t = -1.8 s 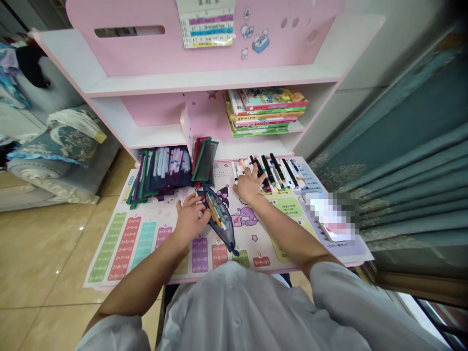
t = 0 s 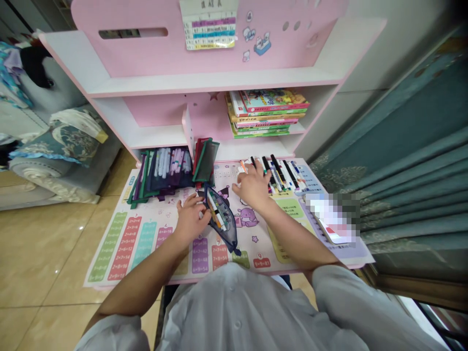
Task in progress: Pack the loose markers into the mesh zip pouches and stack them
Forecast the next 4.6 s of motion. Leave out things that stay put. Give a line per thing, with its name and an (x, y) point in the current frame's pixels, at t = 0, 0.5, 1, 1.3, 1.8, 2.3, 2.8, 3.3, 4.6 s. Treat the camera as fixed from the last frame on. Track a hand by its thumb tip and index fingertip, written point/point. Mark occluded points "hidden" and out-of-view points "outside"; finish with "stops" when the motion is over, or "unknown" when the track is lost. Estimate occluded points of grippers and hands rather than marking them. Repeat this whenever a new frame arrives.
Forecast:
navy mesh zip pouch: (221, 218) (221, 219) (221, 218) (221, 219) (220, 221) (221, 221) (206, 227) (213, 203) (217, 203)
white marker: (241, 172) (241, 172) (240, 176) (230, 181) (216, 204) (216, 212) hidden hidden hidden
left hand: (207, 211)/(207, 217) (207, 211)/(207, 218) (207, 211)/(207, 217) (207, 211)/(207, 217) (207, 211)/(207, 217) (207, 215)/(208, 220) (211, 213)/(212, 216) (204, 209)/(199, 199) (194, 205)/(196, 206)
right hand: (234, 186)/(237, 183) (242, 183)/(248, 178) (241, 183)/(248, 177) (234, 193)/(238, 195) (218, 215)/(221, 208) (234, 202)/(217, 195) (224, 211)/(219, 212) (235, 201)/(234, 200) (244, 198)/(244, 196)

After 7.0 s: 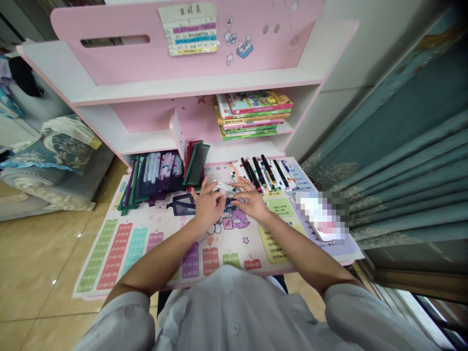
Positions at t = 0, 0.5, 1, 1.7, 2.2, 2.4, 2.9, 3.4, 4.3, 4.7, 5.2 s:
left hand: (223, 197)/(223, 203) (225, 197)/(223, 204) (223, 197)/(221, 203) (220, 196)/(219, 203) (218, 197)/(217, 203) (217, 196)/(216, 203) (215, 197)/(215, 203) (213, 196)/(212, 203) (208, 195)/(209, 201) stops

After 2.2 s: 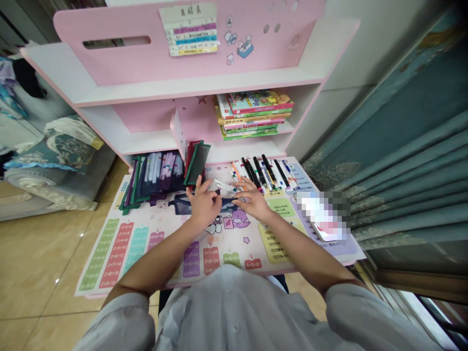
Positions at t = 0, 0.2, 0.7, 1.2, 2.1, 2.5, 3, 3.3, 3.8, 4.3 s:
left hand: (219, 196)/(218, 203) (217, 196)/(217, 203) (216, 196)/(215, 203) (214, 196)/(213, 202) (209, 195)/(210, 201) (208, 194)/(209, 201) (206, 194)/(207, 200) stops

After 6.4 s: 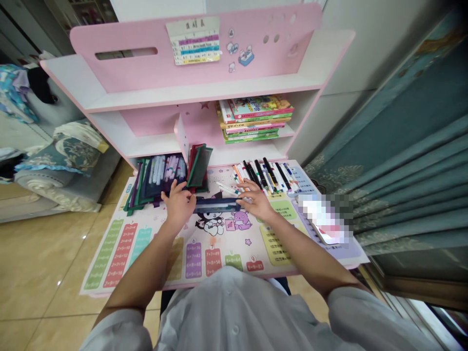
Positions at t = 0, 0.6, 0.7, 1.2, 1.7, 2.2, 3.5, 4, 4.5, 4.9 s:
navy mesh zip pouch: (210, 206) (210, 205) (210, 204) (211, 202) (211, 201) (210, 200) (174, 190) (172, 176) (172, 174) (166, 175)
left hand: (193, 195)/(194, 201) (190, 194)/(191, 200) (189, 194)/(190, 200) (185, 193)/(186, 199) (181, 192)/(182, 198) (178, 191)/(179, 197) (161, 192)/(164, 201) (162, 175)/(166, 179) (170, 171)/(168, 169) (198, 166)/(191, 166)
right hand: (236, 200)/(238, 201) (236, 200)/(238, 201) (237, 200)/(238, 201) (237, 199)/(239, 200) (238, 198)/(240, 199) (239, 198)/(240, 199) (245, 192)/(243, 190) (245, 192)/(242, 192) stops

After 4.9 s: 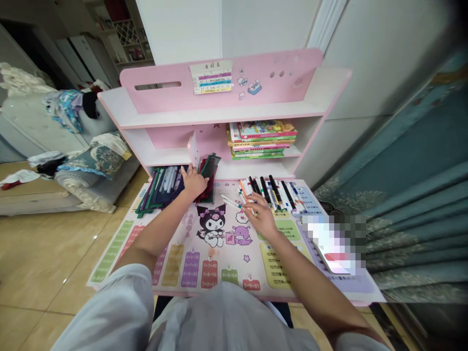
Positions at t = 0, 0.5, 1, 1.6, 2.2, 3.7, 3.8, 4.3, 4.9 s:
green mesh zip pouch: (208, 171) (213, 173) (207, 177) (229, 203) (214, 212) (220, 215) (220, 216) (221, 216) (215, 216)
left hand: (206, 178)/(200, 177) (205, 182)/(199, 178) (203, 179)/(202, 177) (204, 211)/(197, 214) (203, 216)/(198, 219) (208, 217)/(202, 219) (215, 217)/(211, 215) (249, 212)/(249, 213) (242, 211)/(243, 217)
right hand: (244, 208)/(242, 209) (244, 208)/(243, 208) (244, 208)/(242, 207) (241, 209)/(251, 189) (263, 206)/(274, 201) (250, 211)/(250, 209) (249, 212)/(249, 212) (250, 214)/(248, 213) (246, 217)/(245, 217)

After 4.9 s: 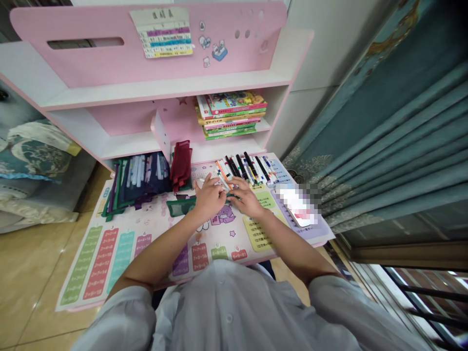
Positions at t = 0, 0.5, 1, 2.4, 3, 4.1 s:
left hand: (223, 192)/(224, 198) (220, 194)/(221, 200) (217, 194)/(219, 199) (207, 196)/(208, 201) (202, 196)/(204, 201) (191, 198)/(193, 202)

